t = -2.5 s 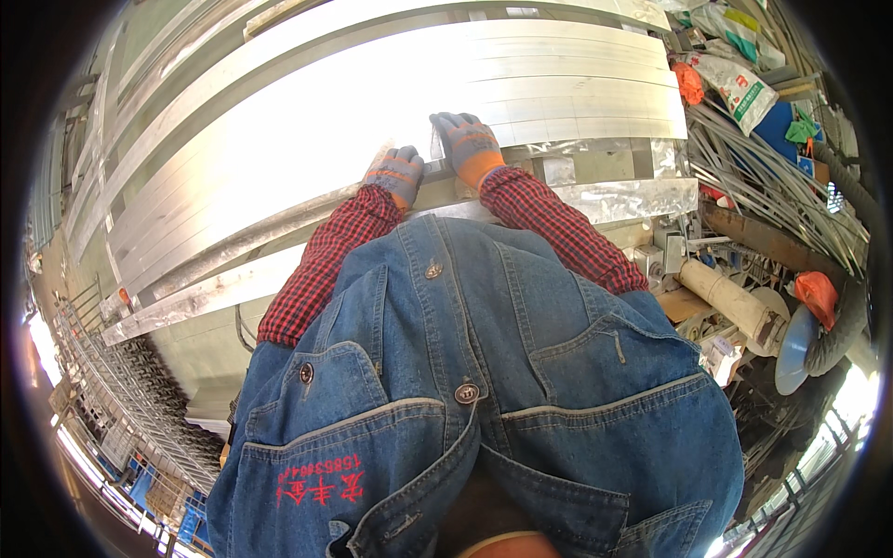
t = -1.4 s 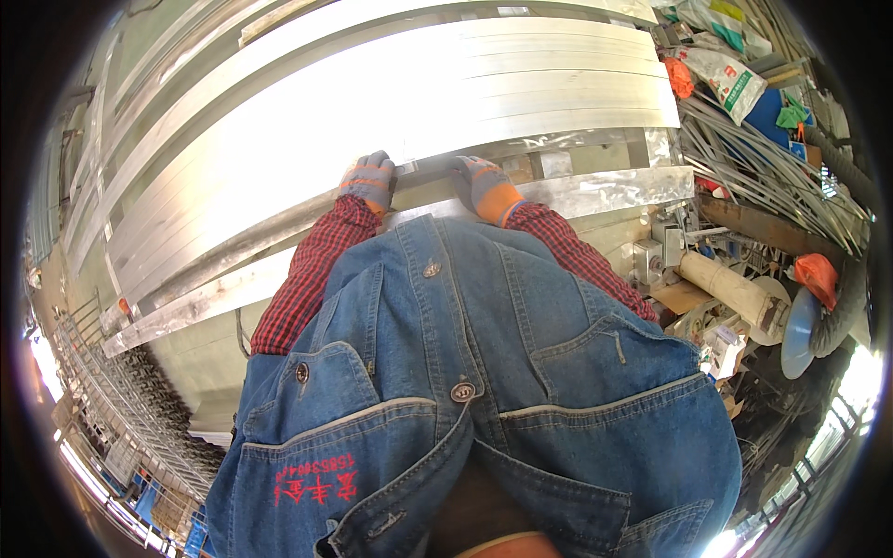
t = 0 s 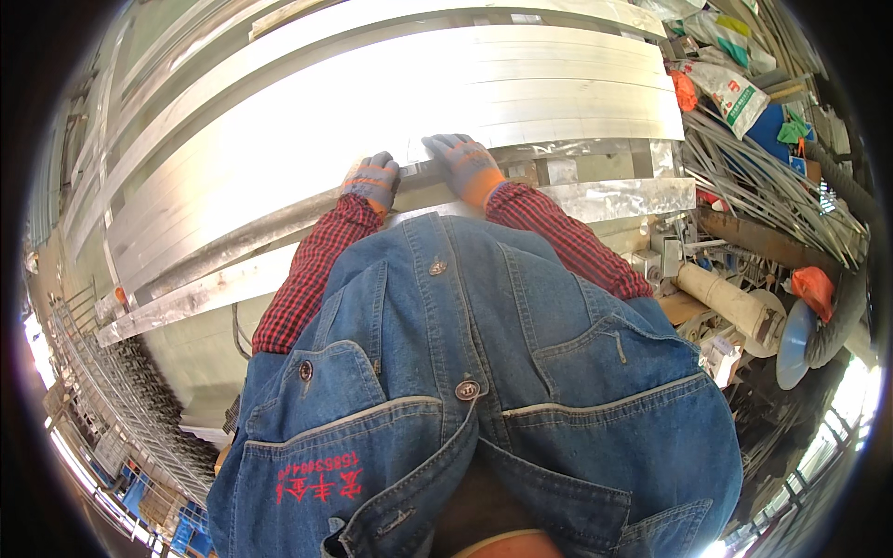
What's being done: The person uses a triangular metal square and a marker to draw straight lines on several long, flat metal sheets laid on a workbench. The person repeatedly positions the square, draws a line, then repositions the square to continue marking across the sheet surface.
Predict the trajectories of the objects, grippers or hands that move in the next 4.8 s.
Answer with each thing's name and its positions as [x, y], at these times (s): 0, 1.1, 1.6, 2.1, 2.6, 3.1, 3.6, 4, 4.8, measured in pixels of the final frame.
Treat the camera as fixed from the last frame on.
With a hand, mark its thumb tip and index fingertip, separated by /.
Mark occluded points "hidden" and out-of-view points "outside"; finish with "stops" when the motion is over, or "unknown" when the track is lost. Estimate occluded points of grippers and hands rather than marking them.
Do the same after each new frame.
triangular metal square: [398, 145] [397, 147] [398, 145] [396, 150] [358, 153] [364, 147] stops
small marker: [424, 141] [410, 126] [418, 150] hidden hidden hidden hidden hidden hidden
left hand: [395, 177]/[391, 171] [396, 178]/[393, 170] [395, 178]/[394, 169] [394, 178]/[395, 176] [367, 186]/[368, 178] stops
right hand: [441, 159]/[427, 140] [428, 141]/[412, 123] [434, 165]/[421, 154] [442, 196]/[437, 180] [428, 197]/[433, 184] [431, 204]/[439, 202] [424, 175]/[427, 169] [427, 171]/[430, 167] [421, 174]/[419, 160]

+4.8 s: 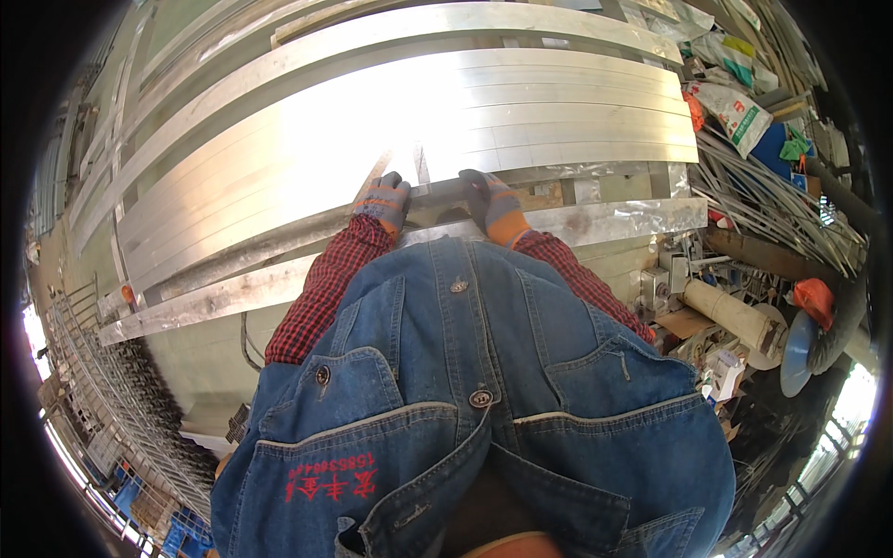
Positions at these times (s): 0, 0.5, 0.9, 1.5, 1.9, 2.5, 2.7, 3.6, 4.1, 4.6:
triangular metal square: [406, 159] [408, 160] [408, 160] [408, 161] [404, 169] [404, 162] [406, 160] [377, 165] stops
left hand: [407, 199]/[405, 191] [406, 200]/[404, 192] [408, 201]/[405, 193] [408, 200]/[405, 193] [403, 203]/[404, 199] [410, 214]/[410, 196] [409, 217]/[409, 195] [378, 204]/[376, 198] stops
right hand: [464, 187]/[461, 174] [455, 191]/[447, 165] [448, 180]/[442, 163] [444, 168]/[431, 146] [440, 171]/[427, 147] [436, 175]/[430, 159] [440, 189]/[436, 180] [447, 203]/[449, 199] [448, 203]/[447, 200] [440, 202]/[436, 186]

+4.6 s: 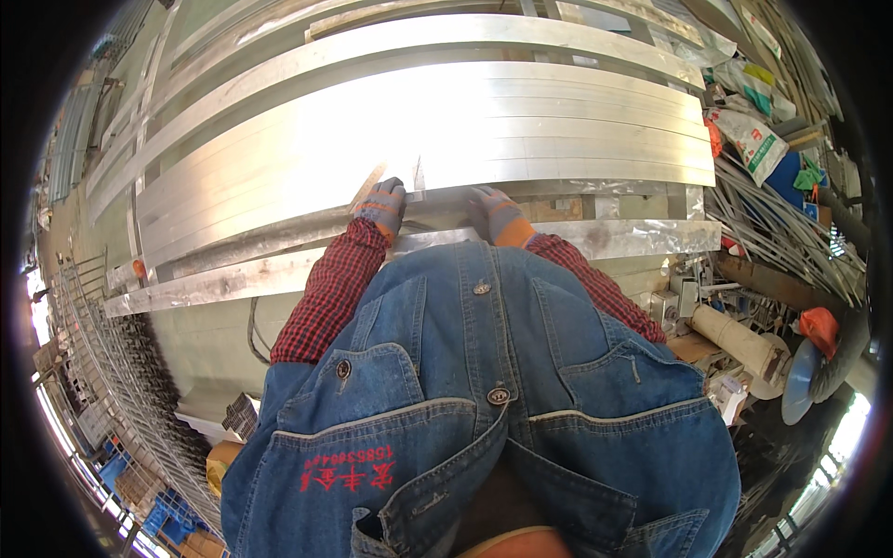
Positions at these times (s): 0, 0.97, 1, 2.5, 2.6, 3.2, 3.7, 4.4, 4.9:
triangular metal square: [403, 166] [403, 169] [403, 169] [374, 171] stops
small marker: hidden [418, 156] [418, 156] [456, 234] [459, 237] hidden hidden [396, 159] [392, 161]
left hand: [403, 202]/[401, 193] [401, 205]/[401, 195] [401, 205]/[401, 195] [372, 199]/[369, 192] [373, 199]/[370, 192] [372, 206]/[372, 197] stops
right hand: [467, 205]/[463, 190] [436, 174]/[423, 154] [435, 174]/[423, 153] [459, 237]/[459, 229] [463, 241]/[462, 233] [438, 220]/[439, 212] [420, 205]/[413, 187] [412, 184]/[401, 159] [404, 181]/[396, 161]

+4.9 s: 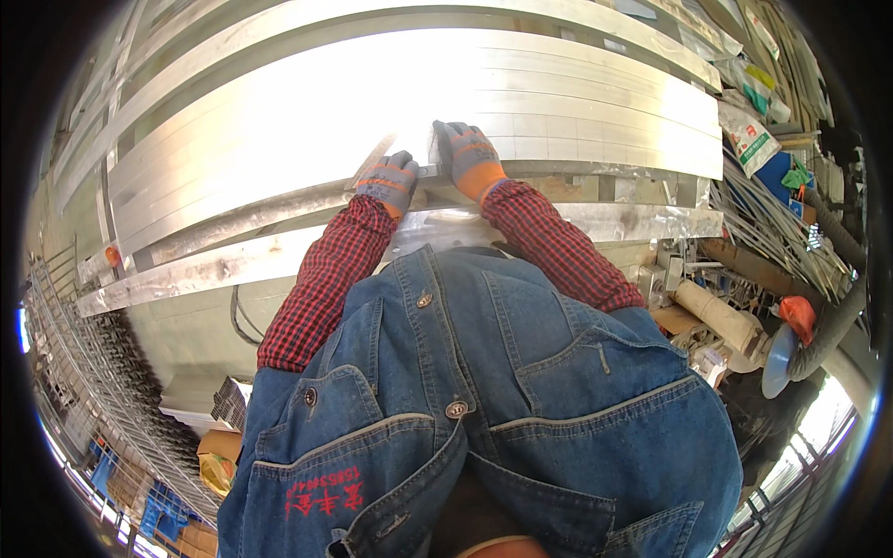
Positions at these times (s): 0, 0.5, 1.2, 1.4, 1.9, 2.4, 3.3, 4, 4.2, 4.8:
triangular metal square: [414, 139] [415, 139] [379, 144] [379, 144] [378, 143] [378, 144] [379, 144] [348, 150] stops
small marker: [435, 126] hidden hidden hidden hidden [407, 140] [399, 161] hidden hidden hidden
left hand: [410, 179]/[411, 169] [409, 178]/[410, 168] [376, 180]/[374, 170] [372, 181]/[374, 169] [371, 183]/[376, 170] [377, 182]/[377, 170] [378, 181]/[377, 170] [348, 189]/[346, 176] stops
right hand: [448, 149]/[439, 126] [449, 196]/[451, 191] [439, 185]/[441, 186] [437, 185]/[440, 186] [432, 182]/[435, 182] [424, 166]/[409, 138] [409, 178]/[408, 167] [405, 185]/[409, 184] [395, 186]/[402, 183] [393, 177]/[389, 160]

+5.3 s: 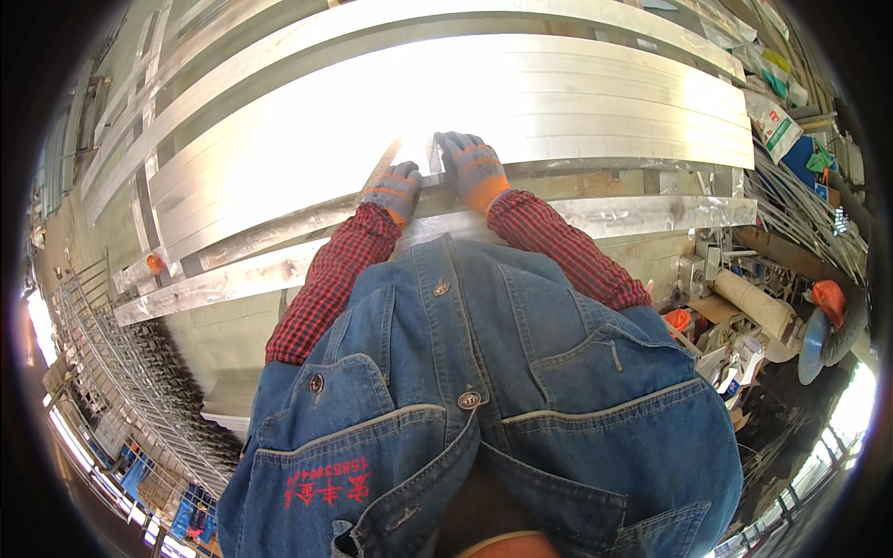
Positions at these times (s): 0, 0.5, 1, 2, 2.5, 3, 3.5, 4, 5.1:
triangular metal square: [417, 149] [419, 149] [422, 147] [409, 150] [411, 150] [393, 152] [391, 153] [390, 154] [358, 163]
small marker: [435, 137] [434, 136] hidden hidden hidden hidden [406, 149] [401, 139] hidden
left hand: [416, 186]/[415, 176] [417, 187]/[416, 176] [418, 186]/[417, 176] [410, 188]/[410, 175] [407, 190]/[407, 177] [392, 192]/[393, 180] [391, 191]/[390, 181] [390, 190]/[389, 182] [360, 198]/[358, 187]
right hand: [454, 164]/[440, 135] [452, 161]/[438, 134] [460, 200]/[462, 193] [463, 186]/[469, 180] [460, 182]/[460, 175] [439, 180]/[437, 167] [421, 170]/[411, 149] [417, 160]/[405, 138] [418, 196]/[421, 195]

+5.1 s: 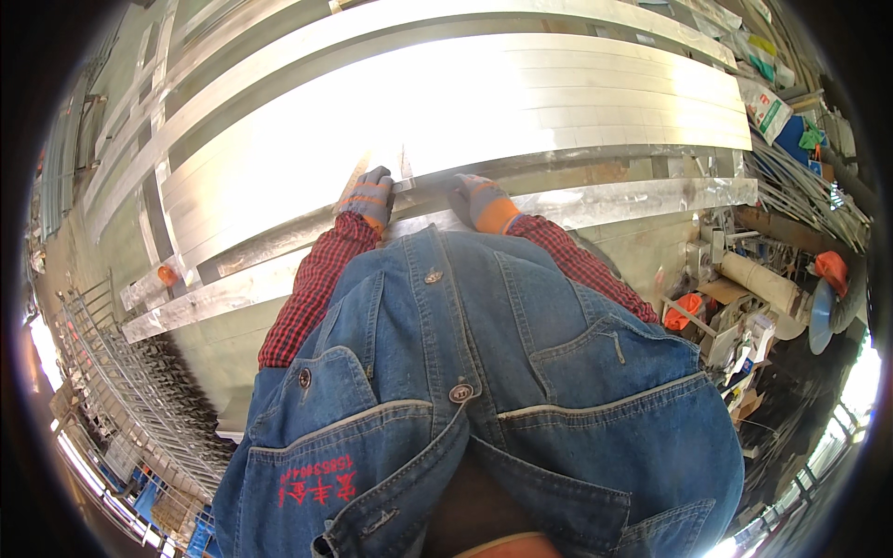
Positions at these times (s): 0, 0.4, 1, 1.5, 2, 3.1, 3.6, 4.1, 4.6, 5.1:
triangular metal square: [388, 158] [388, 155] [387, 156] [387, 156] [386, 157] [389, 158] [392, 157] [368, 165] [365, 165] [353, 170]
left hand: [392, 193]/[390, 182] [390, 192]/[389, 179] [389, 192]/[390, 178] [389, 193]/[390, 179] [391, 192]/[390, 179] [393, 190]/[393, 179] [392, 191]/[392, 177] [368, 195]/[365, 185] [365, 196]/[363, 184] [355, 200]/[355, 190]
right hand: [452, 188]/[453, 188] [449, 188]/[450, 186] [447, 187]/[450, 184] [441, 185]/[445, 182] [436, 180]/[432, 169] [418, 157]/[404, 141] [434, 203]/[429, 195] [422, 218]/[429, 216] [413, 207]/[419, 206] [398, 204]/[402, 200]

